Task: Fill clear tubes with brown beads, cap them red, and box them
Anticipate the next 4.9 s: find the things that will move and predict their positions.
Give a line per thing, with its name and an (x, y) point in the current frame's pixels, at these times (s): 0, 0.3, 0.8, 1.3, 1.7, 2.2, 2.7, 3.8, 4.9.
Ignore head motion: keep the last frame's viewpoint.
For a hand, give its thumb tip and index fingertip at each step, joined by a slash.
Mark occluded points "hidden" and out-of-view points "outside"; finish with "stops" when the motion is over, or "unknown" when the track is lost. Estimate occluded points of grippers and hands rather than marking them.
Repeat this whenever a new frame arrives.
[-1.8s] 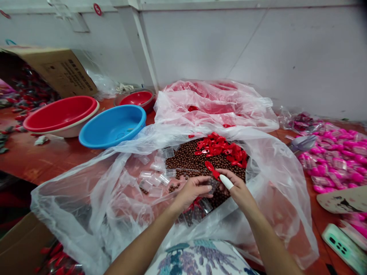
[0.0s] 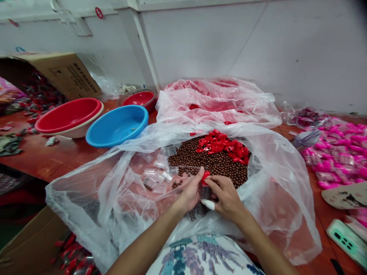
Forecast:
clear bead tube: (204, 191) (205, 192) (205, 194) (204, 195) (204, 200) (207, 199) stops
red plastic cap: (205, 178) (207, 182) (206, 185) (206, 185) (205, 191) stops
clear bead tube: hidden hidden hidden hidden hidden hidden (178, 172) (208, 177) (220, 171)
left hand: (202, 170)/(214, 180) (206, 174)/(215, 182) (202, 177)/(211, 176) (203, 177)/(212, 179) (203, 182)/(212, 179) (167, 174)/(173, 168) (185, 169)/(182, 171) (208, 173)/(207, 173) (216, 171)/(216, 169)
right hand: (207, 198)/(206, 180) (206, 198)/(209, 175) (208, 200)/(206, 180) (207, 201)/(206, 178) (208, 204)/(204, 184) (212, 193)/(205, 182) (239, 171)/(227, 159) (240, 174)/(230, 162) (239, 165)/(230, 153)

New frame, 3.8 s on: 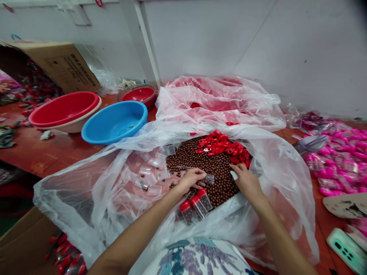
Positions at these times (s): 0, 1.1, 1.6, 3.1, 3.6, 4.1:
clear bead tube: (208, 180) (220, 175) (207, 175) (209, 188) stops
red plastic cap: hidden hidden hidden (217, 175) (215, 181) (210, 181)
left hand: (207, 175)/(206, 175) (216, 174)/(216, 172) (208, 181)/(209, 171) (212, 194)/(212, 184) stops
right hand: (240, 178)/(230, 165) (240, 169)/(231, 155) (235, 168)/(230, 161) (227, 178)/(221, 173) (223, 177)/(218, 177) (220, 179)/(215, 177)

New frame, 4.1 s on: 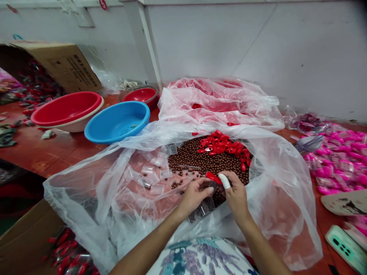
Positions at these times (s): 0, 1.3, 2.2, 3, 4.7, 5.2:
clear bead tube: (210, 186) (208, 186) (205, 195) (197, 187) (201, 193) (201, 198)
red plastic cap: (213, 178) (213, 177) (207, 182) (199, 175) (203, 181) (202, 188)
left hand: (215, 189)/(215, 183) (213, 192)/(214, 182) (204, 177)/(215, 183) (193, 168)/(208, 174) (199, 174)/(205, 167) (203, 180)/(212, 179)
right hand: (222, 177)/(218, 175) (226, 188)/(214, 176) (210, 201)/(213, 180) (213, 190)/(209, 172) (203, 199)/(208, 172) (205, 202)/(202, 185)

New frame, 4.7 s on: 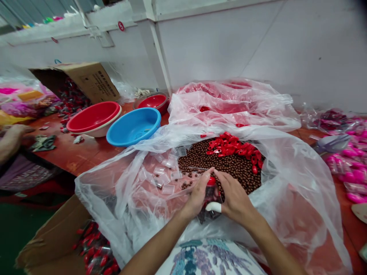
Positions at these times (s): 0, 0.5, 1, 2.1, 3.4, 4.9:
clear bead tube: (209, 193) (209, 199) (214, 215) (217, 209) stops
red plastic cap: (211, 182) (210, 188) (214, 205) (216, 199) stops
clear bead tube: hidden hidden hidden (201, 174) (220, 177) (218, 181)
left hand: (206, 175)/(213, 168) (211, 181)/(221, 180) (178, 180)/(183, 174) (204, 171)/(202, 171) (219, 178)/(218, 174) (223, 185)/(223, 179)
right hand: (212, 200)/(215, 173) (214, 203)/(211, 185) (225, 200)/(216, 190) (219, 215)/(211, 188) (237, 168)/(222, 160) (234, 183)/(226, 173)

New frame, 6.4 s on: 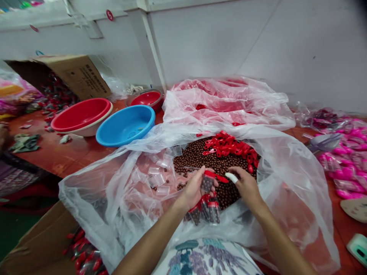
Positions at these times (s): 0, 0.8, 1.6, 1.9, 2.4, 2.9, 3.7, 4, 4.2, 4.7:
red plastic cap: (212, 203) (212, 203) (212, 203) (212, 203) (214, 207) hidden hidden hidden hidden (200, 212)
clear bead tube: (208, 184) (211, 185) (211, 196) (195, 201) (205, 211) hidden hidden hidden hidden (191, 224)
red plastic cap: (214, 176) (217, 177) (212, 185) (197, 190) (207, 198) (209, 204) (209, 207) (209, 209) (207, 209) (187, 214)
red-capped tube of beads: (194, 214) (194, 214) (194, 214) (194, 214) (196, 221) (199, 219) (198, 222) (197, 221) (194, 221) (176, 234)
red-capped tube of beads: (205, 208) (205, 208) (205, 208) (205, 208) (204, 217) hidden hidden hidden hidden hidden
left hand: (205, 168)/(215, 171) (206, 169)/(214, 167) (212, 178)/(217, 174) (196, 184)/(202, 186) (201, 199)/(204, 208) (211, 217)/(211, 210) (212, 225)/(210, 196) (211, 227)/(213, 202) (207, 224)/(208, 199) (188, 223)/(190, 215)
right hand: (231, 175)/(227, 170) (227, 184)/(223, 181) (211, 201)/(212, 181) (221, 195)/(218, 191) (213, 213)/(213, 193) (233, 223)/(210, 195) (221, 222)/(210, 205) (213, 223)/(213, 214) (211, 231)/(209, 206) (204, 220)/(206, 190)

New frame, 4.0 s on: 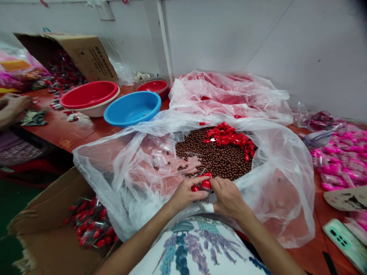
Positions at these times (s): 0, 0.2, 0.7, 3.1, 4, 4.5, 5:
red plastic cap: (206, 183) (204, 183) (186, 187) hidden hidden hidden hidden
red-capped tube of beads: (195, 191) (193, 191) (175, 201) hidden hidden hidden hidden
left hand: (207, 195)/(210, 178) (204, 193)/(206, 175) (186, 193)/(188, 188) (86, 216)/(93, 214) (165, 160)/(162, 157) (185, 158)/(188, 157) (206, 176)/(206, 170)
right hand: (209, 195)/(209, 188) (207, 201)/(206, 181) (201, 194)/(205, 170) (109, 249)/(96, 247) (238, 194)/(230, 183) (240, 212)/(222, 206) (248, 171)/(234, 160)

